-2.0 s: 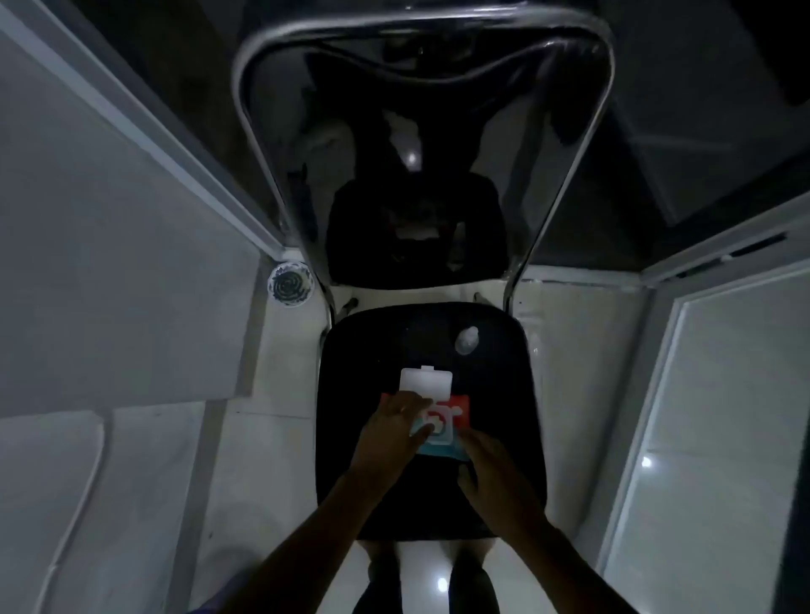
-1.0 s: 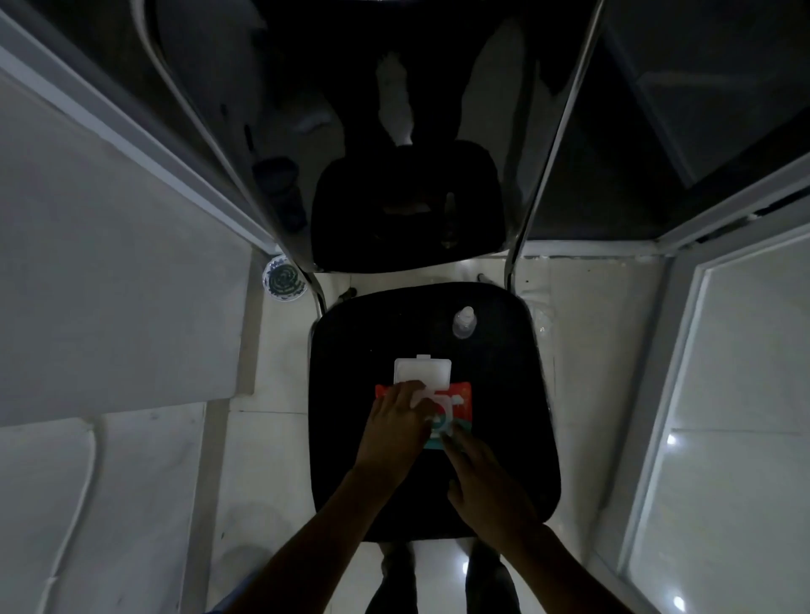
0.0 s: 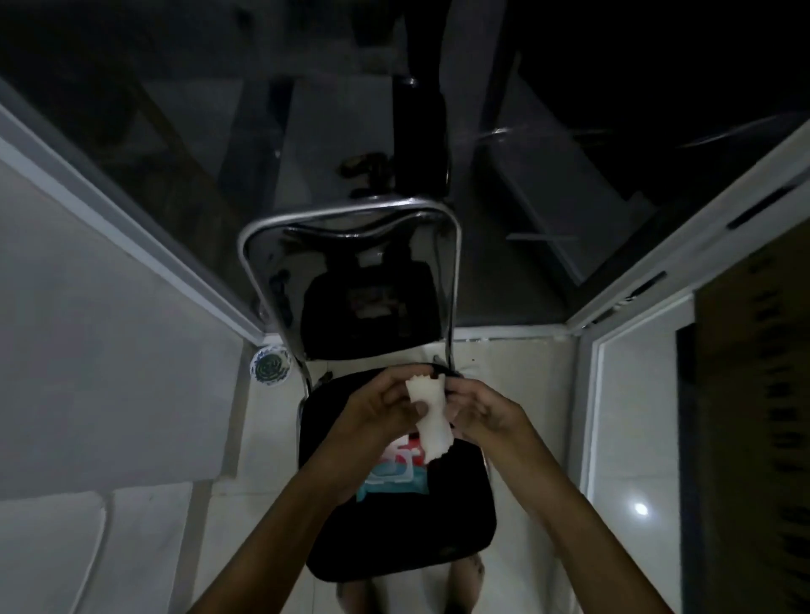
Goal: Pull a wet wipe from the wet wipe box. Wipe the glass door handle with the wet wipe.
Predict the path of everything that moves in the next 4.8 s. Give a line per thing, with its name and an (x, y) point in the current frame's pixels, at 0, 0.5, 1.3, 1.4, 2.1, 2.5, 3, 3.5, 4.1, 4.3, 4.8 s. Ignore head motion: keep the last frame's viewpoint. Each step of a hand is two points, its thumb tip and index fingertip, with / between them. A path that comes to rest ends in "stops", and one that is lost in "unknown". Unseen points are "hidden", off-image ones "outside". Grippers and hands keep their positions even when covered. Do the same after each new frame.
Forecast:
white wet wipe: (430, 415) (643, 397) hidden hidden hidden hidden hidden hidden hidden hidden hidden
left hand: (425, 407)/(430, 374) (634, 373)/(648, 301) unknown
right hand: (447, 413)/(438, 390) (651, 391)/(647, 389) unknown

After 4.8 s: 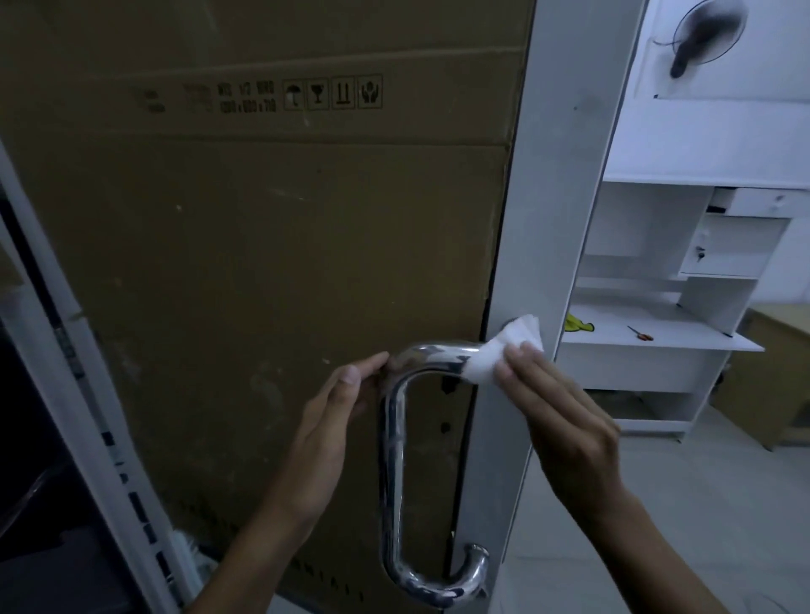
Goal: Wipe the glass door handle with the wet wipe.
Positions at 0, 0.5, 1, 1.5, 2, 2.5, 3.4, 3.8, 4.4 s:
white wet wipe: (504, 349) (426, 345) (507, 327) (527, 349) (459, 390) (502, 368) (407, 356) (368, 388) (442, 344)
left hand: (352, 367)/(392, 353) (355, 368)/(394, 352) (352, 369)/(390, 351) (352, 371)/(392, 352) (355, 372)/(395, 354) (354, 365)/(393, 353) (335, 364)/(385, 353) (318, 366)/(368, 352) (341, 361)/(389, 353)
right hand: (517, 383)/(507, 357) (440, 350)/(438, 341) (528, 356)/(510, 325) (535, 364)/(544, 337) (477, 380)/(452, 359) (507, 366)/(516, 348) (460, 386)/(415, 359) (397, 388)/(377, 390) (444, 341)/(444, 353)

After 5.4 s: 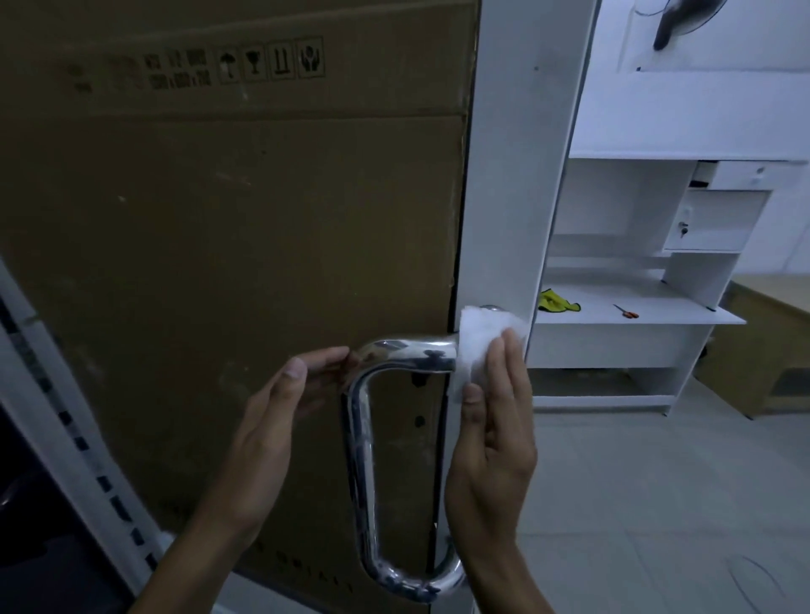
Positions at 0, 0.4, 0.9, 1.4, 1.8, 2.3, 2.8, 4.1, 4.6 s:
white wet wipe: (483, 342) (475, 359) (392, 381) (360, 411) (371, 386) (356, 418) (340, 388) (394, 341) (372, 390)
left hand: (295, 355)/(352, 350) (298, 359)/(352, 352) (299, 355)/(353, 351) (299, 356)/(353, 352) (294, 357)/(351, 352) (269, 375)/(329, 366) (278, 439)/(303, 390) (375, 318)/(419, 315) (350, 416)/(343, 370)
right hand: (475, 382)/(503, 339) (496, 358)/(505, 334) (394, 373)/(380, 349) (370, 396)/(343, 387) (361, 382)/(338, 368) (360, 436)/(370, 400) (353, 411)/(354, 374) (487, 352)/(467, 326) (507, 339)/(490, 317)

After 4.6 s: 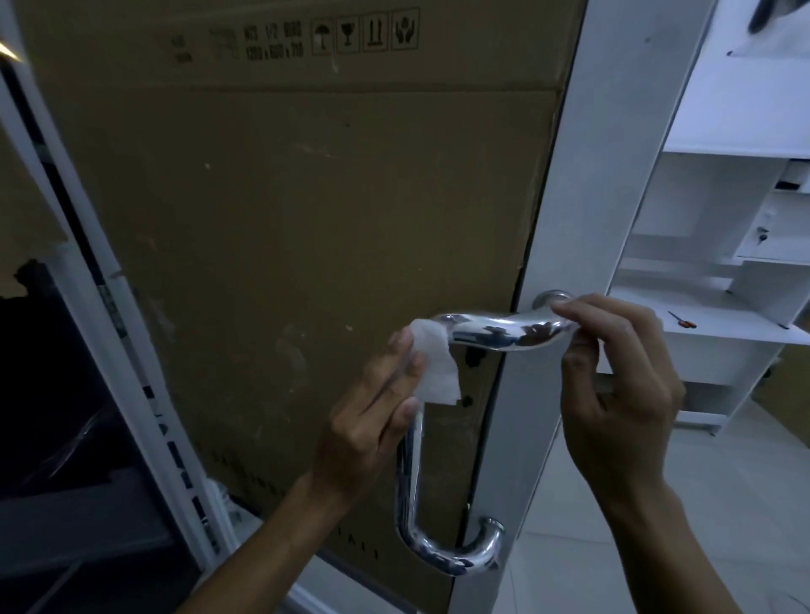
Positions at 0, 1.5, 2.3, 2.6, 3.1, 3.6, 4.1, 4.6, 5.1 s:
white wet wipe: (433, 362) (549, 336) (552, 334) (528, 349) (558, 318) (549, 327) (565, 320) (468, 322) (427, 382)
left hand: (411, 384)/(406, 341) (537, 339)/(533, 301) (543, 338)/(573, 316) (504, 334)/(528, 303) (551, 292)/(522, 332) (508, 360)/(531, 313) (577, 298)/(547, 303) (460, 315)/(491, 302) (397, 371)/(423, 361)
right hand: (582, 323)/(564, 300) (613, 333)/(615, 274) (662, 333)/(626, 297) (652, 344)/(617, 309) (651, 341)/(605, 317) (632, 349)/(636, 291) (599, 364)/(605, 302) (573, 368)/(593, 306) (572, 390)/(581, 329)

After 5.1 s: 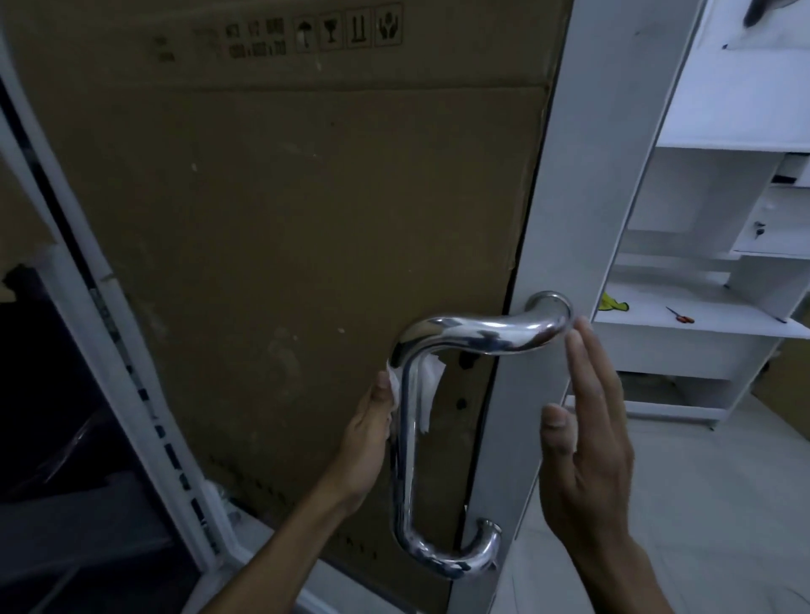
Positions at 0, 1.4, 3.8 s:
white wet wipe: (420, 385) (394, 370) (562, 314)
left hand: (389, 375)/(416, 364) (321, 394)/(364, 401) (335, 355)/(390, 366)
right hand: (565, 393)/(574, 330) (364, 398)/(430, 353) (536, 328)/(555, 291)

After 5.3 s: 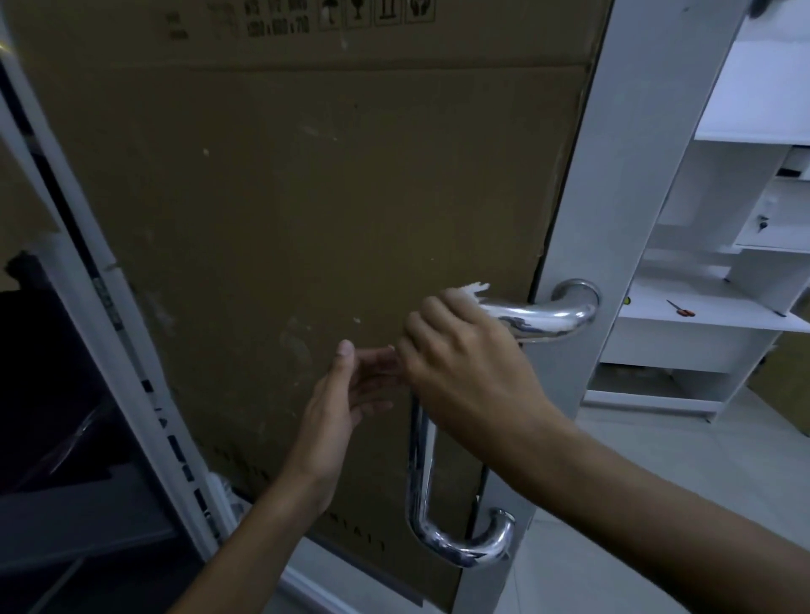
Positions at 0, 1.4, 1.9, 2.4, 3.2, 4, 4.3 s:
white wet wipe: (472, 295) (411, 385) (416, 361) (414, 412) (414, 389) (443, 402) (430, 448)
left hand: (347, 347)/(400, 354) (326, 376)/(378, 379) (329, 376)/(378, 376) (349, 383)/(396, 386) (403, 452)/(414, 405) (401, 376)/(451, 368) (407, 441)/(422, 423)
right hand: (417, 352)/(424, 353) (424, 388)/(445, 374) (430, 382)/(437, 329) (425, 432)/(423, 383) (417, 448)/(423, 394) (500, 466)/(495, 409) (525, 441)/(518, 387)

